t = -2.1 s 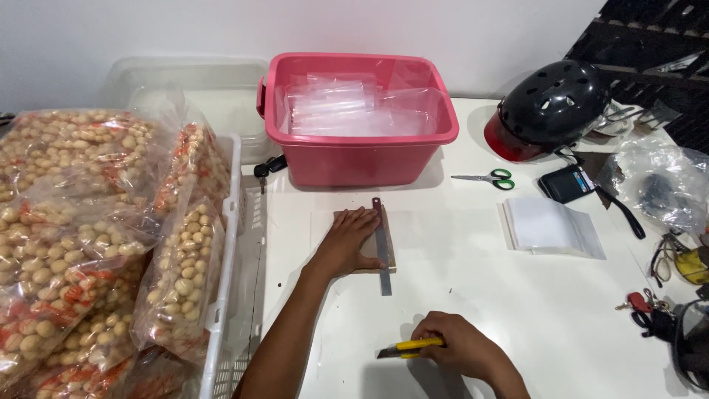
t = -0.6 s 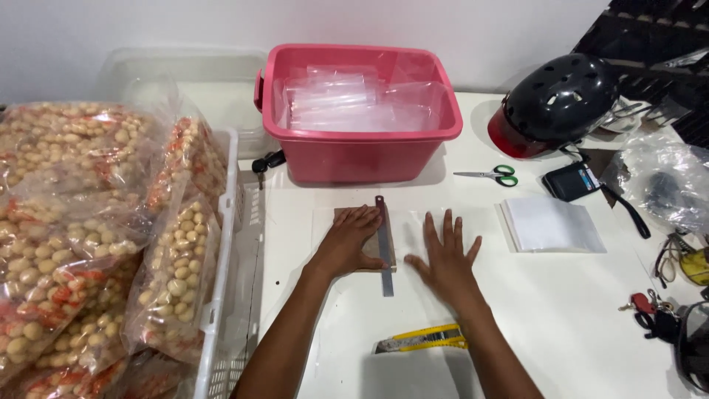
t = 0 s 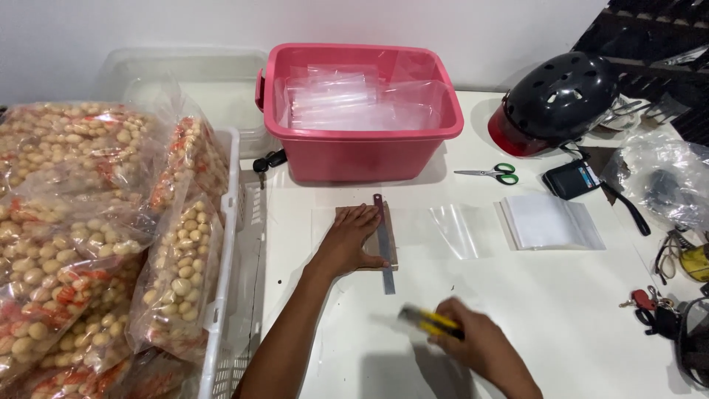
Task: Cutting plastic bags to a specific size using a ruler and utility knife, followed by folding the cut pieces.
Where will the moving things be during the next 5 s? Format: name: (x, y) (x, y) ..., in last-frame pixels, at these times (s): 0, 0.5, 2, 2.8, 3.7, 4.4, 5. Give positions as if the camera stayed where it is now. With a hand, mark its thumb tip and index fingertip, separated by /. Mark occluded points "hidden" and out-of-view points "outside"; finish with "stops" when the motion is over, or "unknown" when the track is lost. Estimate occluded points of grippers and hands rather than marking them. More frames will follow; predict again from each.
yellow utility knife: (432, 323) (401, 225) (428, 345) (435, 326) (435, 326) (402, 248) (374, 220)
steel ruler: (383, 244) (381, 245) (377, 245) (377, 245) (365, 246) stops
long folded strip of clear plastic: (547, 223) (547, 223) (547, 223) (538, 209) (535, 220) stops
left hand: (389, 265)/(382, 214) (389, 264)/(379, 216) (380, 268)/(375, 214) (382, 267)/(376, 218) (372, 271)/(363, 220) stops
right hand: (431, 340)/(440, 320) (400, 232)/(402, 218) (442, 338)/(428, 334) (389, 242)/(386, 215) (405, 292)/(397, 259) (396, 261)/(404, 237) (378, 228)/(376, 220)

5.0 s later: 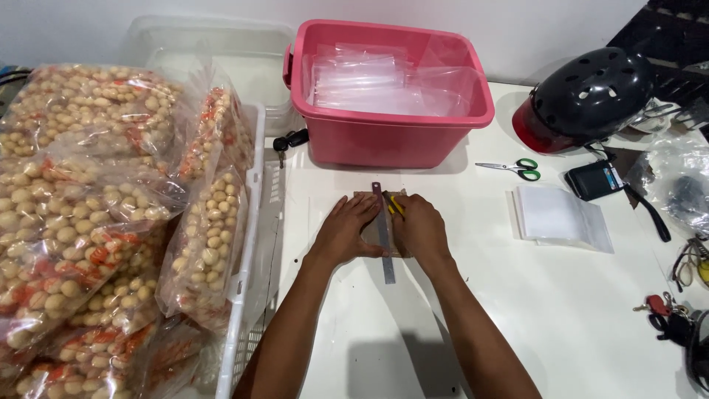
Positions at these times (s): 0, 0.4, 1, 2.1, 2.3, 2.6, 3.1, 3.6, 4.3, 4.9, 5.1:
yellow utility knife: (397, 206) (402, 254) (439, 329) (458, 330) stops
steel ruler: (383, 233) (383, 233) (383, 233) (384, 234) (384, 235) (383, 233) (377, 221) (386, 225) (420, 247) (417, 250) (430, 239)
long folded strip of clear plastic: (556, 217) (556, 217) (556, 217) (579, 234) (584, 234) (603, 233) (616, 237) stops
left hand: (391, 255)/(382, 205) (389, 254)/(379, 204) (388, 257)/(382, 203) (385, 240)/(379, 199) (377, 229)/(379, 201) (376, 223)/(374, 196) (372, 224)/(364, 196) (374, 223)/(372, 199) (385, 236)/(374, 202) (381, 231)/(374, 206) (374, 222)/(374, 206)
right hand: (398, 215)/(395, 207) (407, 259)/(403, 259) (441, 326)/(436, 311) (472, 233)/(491, 211) (485, 237)/(513, 218) (507, 234)/(533, 215) (441, 275)/(442, 240) (404, 282)/(401, 261) (444, 279)/(449, 287) (437, 277)/(436, 270) (459, 270)/(451, 261)

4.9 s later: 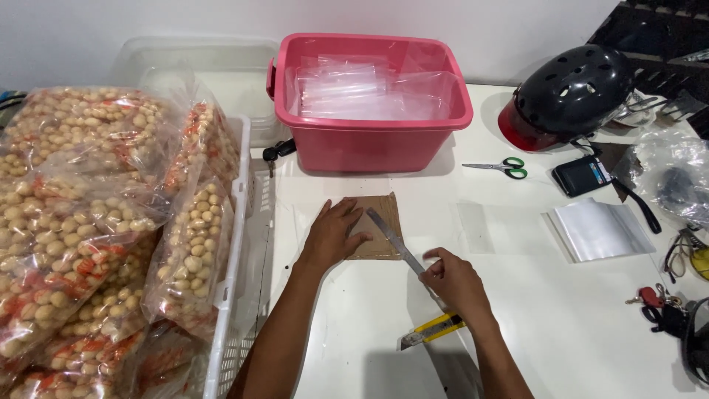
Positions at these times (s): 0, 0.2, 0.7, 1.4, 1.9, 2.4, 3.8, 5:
steel ruler: (403, 250) (415, 239) (399, 297) stops
cut clear plastic bag piece: (341, 228) (342, 228) (344, 228) (349, 229) (350, 227) (356, 228) (367, 213) (378, 211)
left hand: (369, 234)/(362, 210) (362, 226)/(362, 210) (371, 236)/(367, 213) (376, 240)/(373, 215) (372, 235)/(375, 217) (378, 226)/(380, 213) (357, 198)/(361, 201) (377, 228)/(374, 198)
right hand: (425, 277)/(424, 270) (446, 269)/(439, 261) (432, 289)/(427, 283) (397, 257)/(401, 263) (403, 241)/(395, 225) (390, 230)/(386, 226) (400, 250)/(400, 243) (401, 223)/(398, 217)

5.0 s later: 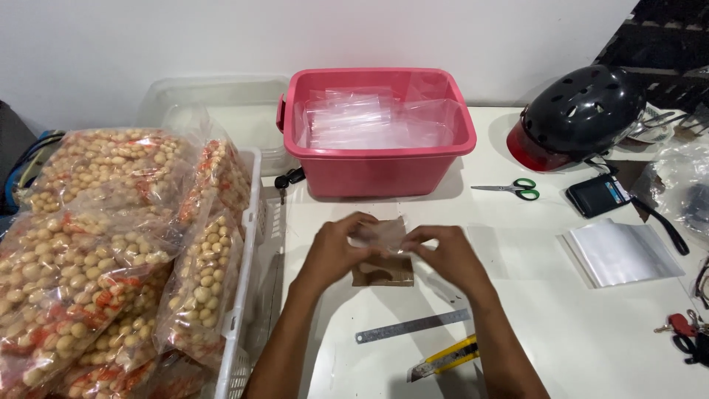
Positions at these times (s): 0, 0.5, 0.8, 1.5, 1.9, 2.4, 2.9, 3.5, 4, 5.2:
cut clear plastic bag piece: (383, 237) (388, 221) (390, 222) (391, 227) (395, 222) (383, 221) (385, 234) (393, 236) stops
left hand: (382, 254)/(379, 225) (367, 230)/(368, 222) (369, 230)/(366, 224) (368, 219)/(363, 228) (352, 215)/(362, 222) (340, 209)/(333, 212) (342, 213)/(327, 217) (375, 256)/(373, 202) (372, 226)/(377, 214) (381, 239)/(380, 221)
right hand: (407, 249)/(404, 243) (427, 215)/(425, 216) (423, 222)/(429, 221) (429, 221)/(428, 221) (430, 218)/(442, 218) (423, 236)/(422, 237) (444, 219)/(420, 231) (420, 268)/(418, 209) (411, 274)/(413, 210) (409, 248)/(409, 223)

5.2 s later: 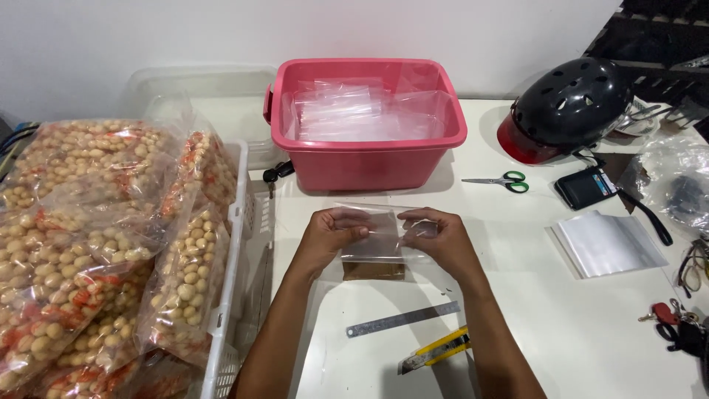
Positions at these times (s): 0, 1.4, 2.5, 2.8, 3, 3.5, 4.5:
cut clear plastic bag piece: (382, 235) (379, 230) (385, 274) (385, 272) (385, 284) (396, 260) (339, 110)
left hand: (371, 233)/(370, 214) (368, 231)/(362, 212) (378, 242)/(385, 232) (379, 241)/(382, 235) (388, 257)/(393, 257) (373, 227)/(377, 222) (342, 218)/(347, 219)
right hand: (399, 242)/(399, 217) (399, 237)/(405, 213) (426, 320)/(391, 298) (410, 302)/(390, 261) (399, 267)/(400, 249) (423, 266)/(429, 241) (358, 118)/(363, 86)

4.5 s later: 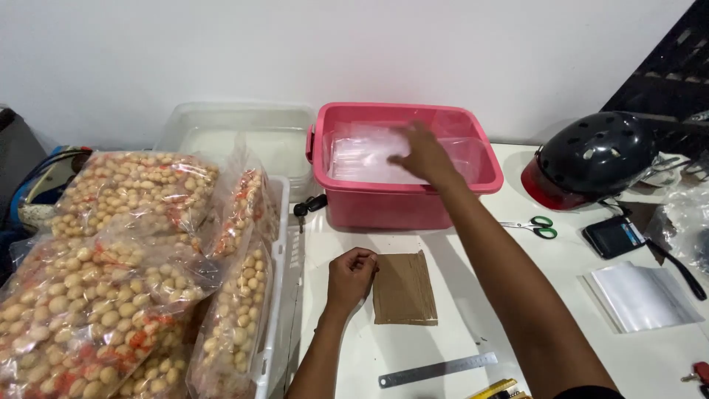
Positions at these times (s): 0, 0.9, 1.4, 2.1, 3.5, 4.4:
long folded strip of clear plastic: (640, 297) (640, 297) (645, 305) (590, 296) (583, 290) (577, 291)
left hand: (373, 257)/(379, 258) (372, 261)/(378, 262) (400, 291)/(406, 288) (392, 279)/(387, 265) (376, 269)/(360, 255) (354, 277)/(359, 270)
right hand: (392, 159)/(398, 129) (498, 305)/(502, 279) (499, 298)/(499, 288) (426, 302)/(425, 274) (414, 309)/(405, 286) (413, 308)/(404, 286)

